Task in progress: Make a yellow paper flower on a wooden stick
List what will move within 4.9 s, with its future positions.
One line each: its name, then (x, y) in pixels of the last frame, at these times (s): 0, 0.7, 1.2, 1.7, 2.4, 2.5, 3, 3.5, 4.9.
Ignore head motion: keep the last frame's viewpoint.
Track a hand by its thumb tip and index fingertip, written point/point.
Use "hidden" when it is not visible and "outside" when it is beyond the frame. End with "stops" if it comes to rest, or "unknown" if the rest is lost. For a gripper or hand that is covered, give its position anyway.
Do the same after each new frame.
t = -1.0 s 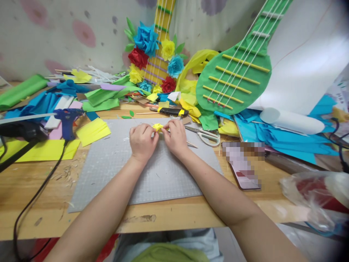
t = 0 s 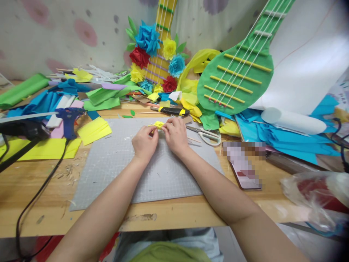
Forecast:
small yellow paper flower: (159, 124) (158, 124) (158, 126) (158, 126) (149, 125) (146, 125) (153, 128) stops
thin wooden stick: hidden hidden hidden hidden (160, 133) (163, 130) (163, 123) (162, 124) (156, 130)
left hand: (156, 130)/(157, 129) (156, 130)/(156, 130) (156, 131)/(156, 130) (156, 132)/(156, 132) (142, 127)/(143, 127) (139, 127)/(141, 125) (142, 126)/(144, 121) (154, 136)/(146, 138) (154, 132)/(146, 126)
right hand: (163, 128)/(161, 129) (160, 129)/(159, 130) (162, 128)/(160, 130) (160, 130)/(158, 132) (164, 135)/(164, 136) (166, 131)/(166, 133) (165, 128)/(164, 127) (164, 129)/(163, 127) (161, 134)/(158, 133)

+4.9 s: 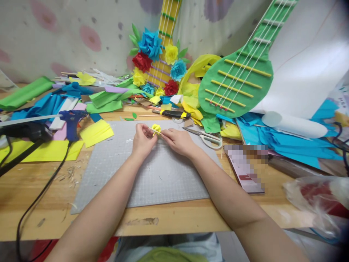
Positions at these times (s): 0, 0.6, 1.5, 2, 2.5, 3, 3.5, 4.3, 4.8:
thin wooden stick: (158, 132) (160, 133) (160, 134) (161, 133) (162, 133) hidden hidden (166, 137) hidden
left hand: (156, 135)/(147, 128) (155, 133)/(154, 129) (155, 140)/(159, 135) (157, 138)/(160, 133) (158, 138)/(161, 134) (157, 137)/(161, 133) (157, 137)/(158, 130) (156, 139)/(158, 135) (158, 137)/(159, 134)

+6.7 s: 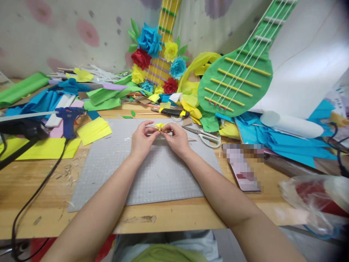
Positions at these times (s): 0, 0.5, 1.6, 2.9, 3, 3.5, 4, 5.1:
left hand: (159, 132)/(154, 122) (159, 133)/(155, 122) (157, 132)/(156, 120) (156, 132)/(154, 122) (156, 133)/(155, 122) (157, 134)/(160, 130) (154, 133)/(155, 124) (154, 132)/(157, 129)

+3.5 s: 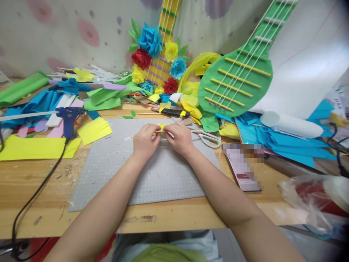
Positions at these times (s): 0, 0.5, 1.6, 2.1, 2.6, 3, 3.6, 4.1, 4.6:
left hand: (157, 134)/(160, 130) (155, 133)/(156, 124) (154, 132)/(158, 129) (154, 131)/(151, 123) (154, 130)/(152, 124) (154, 131)/(152, 124) (154, 131)/(152, 124) (157, 134)/(159, 128) (157, 136)/(159, 128)

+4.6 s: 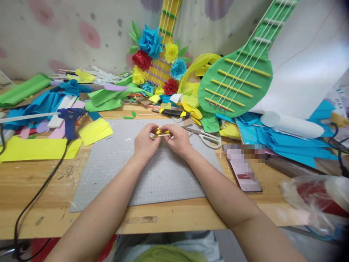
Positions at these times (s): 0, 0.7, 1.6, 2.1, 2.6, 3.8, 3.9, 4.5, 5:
thin wooden stick: (164, 135) (164, 132) (168, 127) (159, 133) (167, 130) (171, 134) (172, 134) (169, 135) hidden
left hand: (157, 137)/(159, 129) (157, 133)/(160, 132) (159, 133)/(159, 131) (157, 140)/(161, 139) (159, 138)/(158, 137) stops
right hand: (166, 135)/(159, 131) (168, 133)/(161, 128) (166, 129)/(163, 126) (164, 137)/(159, 133) (168, 127)/(166, 129) (167, 133)/(169, 134) (167, 133)/(169, 134) (164, 135)/(165, 134) (162, 136)/(163, 137)

